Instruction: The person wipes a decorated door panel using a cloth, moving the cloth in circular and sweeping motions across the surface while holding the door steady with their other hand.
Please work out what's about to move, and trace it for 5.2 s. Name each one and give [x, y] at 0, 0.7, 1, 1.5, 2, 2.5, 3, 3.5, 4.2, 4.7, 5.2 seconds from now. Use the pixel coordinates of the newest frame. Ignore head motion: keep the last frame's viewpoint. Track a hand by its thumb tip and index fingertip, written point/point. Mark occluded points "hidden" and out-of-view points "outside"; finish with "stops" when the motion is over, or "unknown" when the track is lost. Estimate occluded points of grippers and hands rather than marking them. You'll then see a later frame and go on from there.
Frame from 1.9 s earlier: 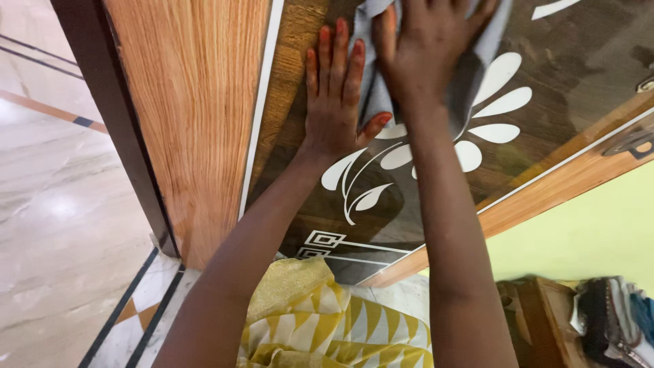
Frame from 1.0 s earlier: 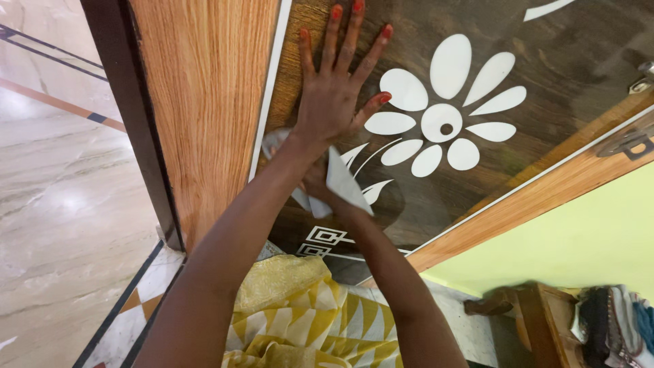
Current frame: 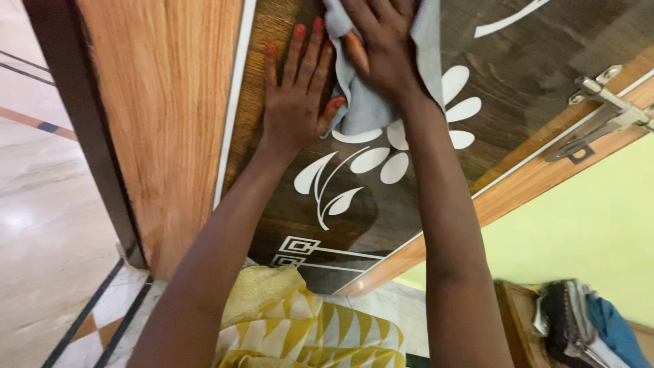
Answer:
grey cloth: [382, 61] [511, 122] [490, 121] [383, 106] [466, 148] [375, 167] [329, 204] [376, 129] [500, 133] [454, 183] [430, 205]
left hand: [345, 96]/[328, 41] [336, 87]/[328, 43] [348, 92]/[331, 41] [345, 91]/[332, 43] [341, 88]/[335, 47] [343, 91]/[332, 47] [340, 90]/[334, 48] [341, 94]/[334, 45] [335, 87]/[328, 50] [332, 91]/[325, 57] [332, 91]/[325, 56]
right hand: [354, 33]/outside [514, 101]/[548, 72] [490, 100]/[530, 74] [368, 99]/[383, 62] [465, 135]/[489, 108] [360, 158]/[369, 134] [315, 203]/[302, 186] [346, 129]/[350, 95] [506, 105]/[547, 85] [475, 164]/[504, 168] [438, 188]/[467, 197]

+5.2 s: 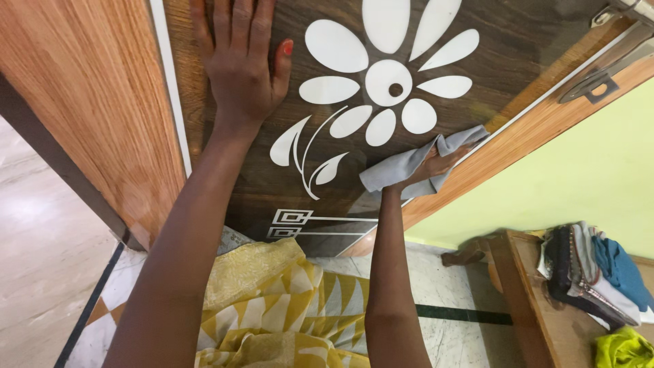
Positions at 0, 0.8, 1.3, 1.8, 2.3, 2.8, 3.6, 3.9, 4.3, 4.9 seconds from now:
grey cloth: [422, 166] [309, 162] [425, 89] [450, 79] [475, 69] [489, 68] [406, 115] [410, 54] [361, 64] [332, 117]
left hand: [285, 40]/outside [289, 41]/outside [293, 57]/outside [270, 50]/outside [272, 37]/outside [273, 41]/outside [272, 36]/outside [273, 39]/outside [268, 34]/outside [270, 33]/outside
right hand: [431, 146]/[464, 153] [300, 151]/[315, 127] [404, 64]/[452, 37] unknown

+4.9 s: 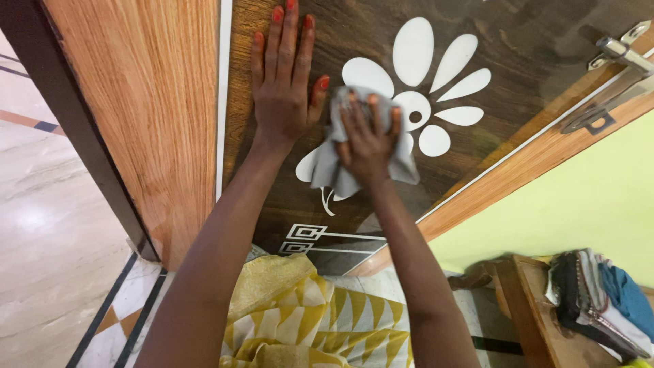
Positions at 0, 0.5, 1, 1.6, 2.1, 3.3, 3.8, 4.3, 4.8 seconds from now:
grey cloth: [362, 141] [412, 156] [394, 193] [431, 165] [437, 149] [367, 40] [516, 107] [441, 99] [325, 151]
left hand: [323, 71]/[307, 22] [321, 72]/[309, 24] [321, 73]/[310, 27] [320, 69]/[307, 22] [321, 69]/[310, 22] [313, 69]/[307, 21] [315, 73]/[307, 26] [356, 95]/[325, 26] [354, 103]/[336, 30]
right hand: [341, 133]/[346, 105] [391, 146]/[400, 122] [375, 190]/[370, 169] [415, 153]/[430, 129] [426, 135]/[439, 110] [332, 2]/outside [514, 83]/[559, 56] [432, 79]/[472, 49] [266, 129]/[291, 88]

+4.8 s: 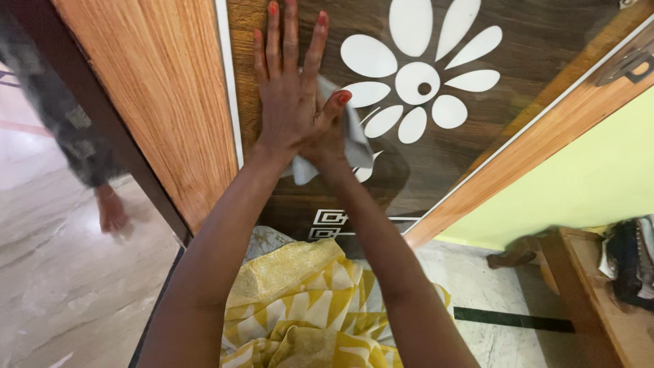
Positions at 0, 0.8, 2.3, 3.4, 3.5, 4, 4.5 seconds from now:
grey cloth: [337, 138] [380, 140] [346, 170] [354, 197] [367, 191] [417, 157] [355, 176]
left hand: [353, 86]/[327, 15] [349, 89]/[332, 38] [330, 82]/[326, 45] [325, 132]/[313, 108] [324, 132]/[312, 109] [313, 130]/[311, 112] [310, 130]/[310, 114]
right hand: [278, 123]/[297, 80] [354, 138]/[351, 111] [336, 158]/[364, 137] [348, 194]/[345, 180] [367, 182]/[363, 169] [412, 141]/[455, 129] [337, 176]/[336, 156]

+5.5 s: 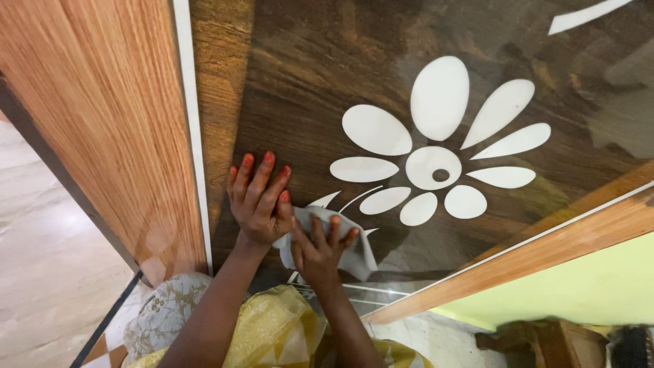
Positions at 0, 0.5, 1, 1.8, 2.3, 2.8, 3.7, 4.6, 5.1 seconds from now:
grey cloth: [327, 241] [447, 250] [370, 237] [322, 227] [255, 188] [326, 230] [287, 217] [249, 191] [324, 230]
left hand: [283, 189]/[287, 168] [282, 189]/[289, 168] [288, 190]/[292, 170] [369, 242]/[369, 201] [294, 186]/[261, 140] [381, 252]/[392, 208] [348, 224]/[310, 183] [296, 183]/[208, 143] [367, 263]/[384, 227]
right hand: [303, 237]/[303, 218] [454, 227]/[491, 215] [346, 233]/[393, 211] [384, 241]/[411, 216] [396, 229]/[431, 214] [393, 227]/[429, 213] [392, 229]/[425, 215] stops

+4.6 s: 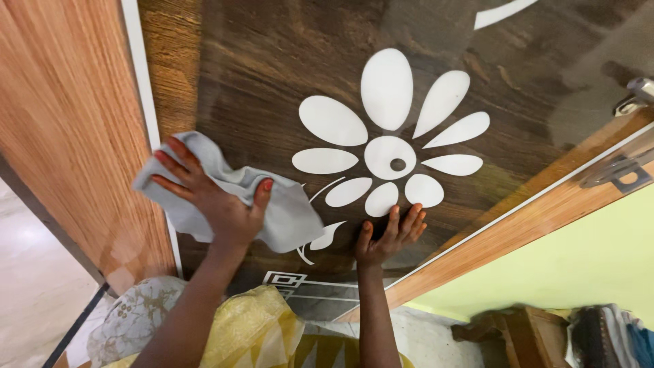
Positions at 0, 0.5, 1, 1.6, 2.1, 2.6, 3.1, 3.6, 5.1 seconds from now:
grey cloth: [227, 194] [306, 230] [203, 184] [301, 238] [250, 202] [288, 215] [238, 206] [234, 211] [282, 214]
left hand: [273, 184]/[183, 149] [350, 258]/[363, 222] [234, 174]/[195, 131] [346, 250]/[359, 213] [308, 211]/[292, 164] [325, 230]/[323, 186] [293, 212]/[306, 176] [309, 225]/[312, 178] [287, 206]/[297, 193]
right hand: [369, 222]/[397, 206] [372, 222]/[399, 208] [368, 223]/[395, 207] [372, 223]/[399, 207] [329, 245]/[355, 226] [380, 224]/[388, 221] [286, 249]/[288, 218] [293, 246]/[300, 226] [411, 213]/[420, 205]

